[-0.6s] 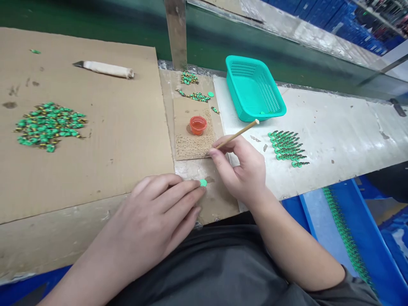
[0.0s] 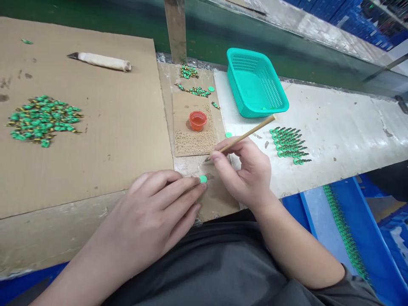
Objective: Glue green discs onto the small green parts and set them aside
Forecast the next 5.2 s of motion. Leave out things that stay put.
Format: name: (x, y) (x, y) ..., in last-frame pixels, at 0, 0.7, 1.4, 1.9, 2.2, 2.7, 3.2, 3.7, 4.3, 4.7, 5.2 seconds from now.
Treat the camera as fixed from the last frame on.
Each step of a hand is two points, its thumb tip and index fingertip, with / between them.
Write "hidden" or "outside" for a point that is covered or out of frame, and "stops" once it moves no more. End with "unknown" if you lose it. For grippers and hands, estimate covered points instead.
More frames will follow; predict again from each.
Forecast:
wooden glue applicator with needle tip: (240, 139) (230, 156) (221, 155) (228, 148) (223, 154) (226, 150) (304, 185) (223, 195) (236, 201) (237, 202) (238, 205)
left hand: (195, 202)/(209, 190) (195, 203)/(215, 187) (196, 202)/(209, 190) (196, 202)/(208, 190) (196, 203)/(210, 190) (197, 202)/(207, 189) (195, 201)/(207, 191) (194, 203)/(206, 196) outside outside outside
right hand: (214, 153)/(215, 159) (206, 172)/(212, 178) (209, 174)/(203, 174) (211, 170)/(211, 172) (208, 173)/(208, 174) (213, 168)/(210, 171) (254, 175)/(267, 184) (215, 188)/(211, 194) (214, 192)/(216, 195) (216, 192)/(216, 196) (217, 194)/(216, 199)

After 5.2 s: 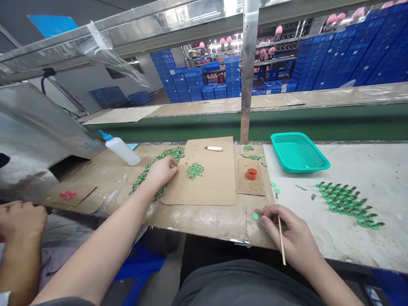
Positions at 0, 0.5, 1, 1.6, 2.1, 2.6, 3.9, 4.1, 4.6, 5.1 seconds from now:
wooden glue applicator with needle tip: (280, 231) (272, 236) (284, 232) (295, 235) (284, 214) (299, 195) (289, 196) (284, 196) (282, 196) (288, 201)
small green and gold part: hidden (239, 215) (249, 225) (255, 218) (249, 207) (256, 209) (260, 211) (260, 214) stops
left hand: (180, 165)/(174, 164) (232, 216)/(230, 227) (239, 224)/(244, 228) (244, 218)/(253, 221) (243, 205)/(247, 209) (254, 208)/(254, 211) (259, 211)/(258, 211) stops
right hand: (263, 216)/(263, 222) (247, 221)/(244, 216) (247, 222)/(254, 228) (255, 220)/(261, 230) (282, 213)/(272, 186) (289, 202)/(305, 171) (267, 206)/(266, 214) (261, 206)/(259, 204) (259, 206)/(258, 205) (266, 207)/(263, 211)

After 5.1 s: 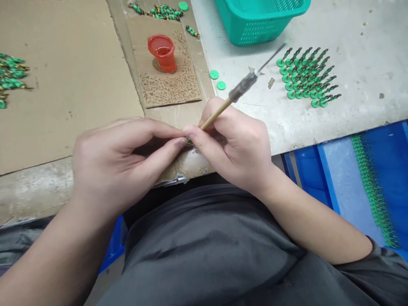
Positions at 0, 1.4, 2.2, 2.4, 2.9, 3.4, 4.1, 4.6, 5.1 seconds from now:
wooden glue applicator with needle tip: (231, 99) (212, 76) (188, 70) (166, 62) (240, 74) (256, 84) (228, 89) (207, 91) (278, 98)
left hand: (182, 137)/(186, 137) (184, 136)/(182, 141) (180, 137)/(181, 142) (179, 136)/(180, 143) (183, 139)/(187, 138) (186, 140)/(195, 135) (188, 141)/(189, 142) (186, 140)/(191, 138) (192, 134)/(188, 136)
right hand: (185, 125)/(186, 134) (181, 118)/(191, 136) (171, 119)/(181, 136) (165, 118)/(187, 137) (198, 116)/(218, 141) (203, 121)/(218, 143) (187, 128)/(194, 143) (184, 125)/(198, 143) (231, 112)/(238, 130)

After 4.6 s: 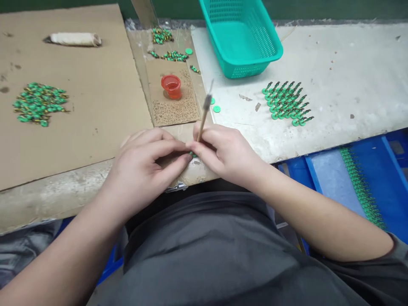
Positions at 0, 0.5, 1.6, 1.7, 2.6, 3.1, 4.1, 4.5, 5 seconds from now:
wooden glue applicator with needle tip: (204, 117) (259, 122) (252, 149) (283, 168) (312, 178) outside outside (90, 263) (106, 254)
knife with white wrapped handle: (73, 39) (73, 39) (73, 39) (73, 39) (73, 39) (73, 39) (121, 195) (145, 231) (143, 230)
right hand: (186, 143)/(197, 156) (222, 133)/(230, 146) (229, 153)/(231, 164) (263, 167)/(258, 177) (283, 183)/(291, 198) (98, 89)/(114, 97) (68, 236)/(48, 233) (99, 272)/(116, 249) (94, 271)/(125, 249)

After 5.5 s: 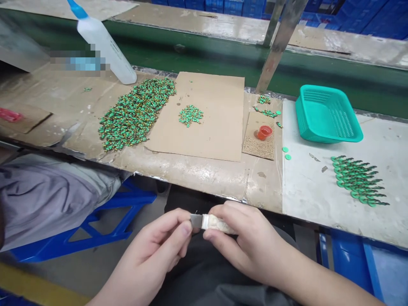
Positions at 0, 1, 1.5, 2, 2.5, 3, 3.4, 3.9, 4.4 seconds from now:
wooden glue applicator with needle tip: (191, 224) (192, 228) (193, 231) (194, 233) (194, 238) (194, 236) (195, 235) hidden hidden
knife with white wrapped handle: (214, 223) (215, 225) (215, 230) (219, 222) (225, 214) (224, 219) (218, 233) stops
left hand: (189, 222)/(186, 248) (190, 228)/(186, 250) (194, 231)/(189, 248) (193, 233)/(191, 252) (195, 237)/(192, 254) (195, 244)/(188, 250) (195, 235)/(187, 270) (192, 235)/(187, 268) (193, 236)/(182, 270)
right hand: (201, 234)/(207, 232) (208, 231)/(213, 232) (204, 238)/(211, 241) (209, 230)/(214, 232) (214, 225)/(217, 227) (214, 229)/(217, 232) (209, 240)/(215, 245) (209, 243)/(215, 250) (206, 248)/(211, 253)

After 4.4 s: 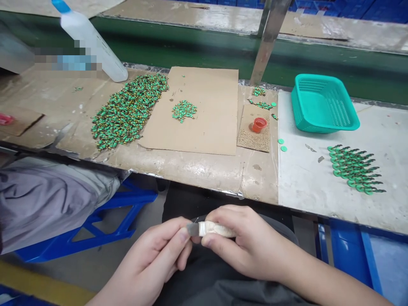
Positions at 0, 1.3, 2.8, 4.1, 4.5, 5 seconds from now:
knife with white wrapped handle: (212, 229) (213, 222) (211, 222) (215, 225) (223, 213) (216, 224)
left hand: (187, 230)/(178, 264) (189, 229)/(192, 247) (191, 224)/(190, 244) (196, 221)/(189, 247) (198, 222)/(187, 250) (199, 225)/(190, 247)
right hand: (199, 242)/(205, 246) (206, 219)/(214, 246) (208, 222)/(215, 245) (207, 232)/(213, 235) (212, 219)/(216, 221) (205, 235)/(212, 235)

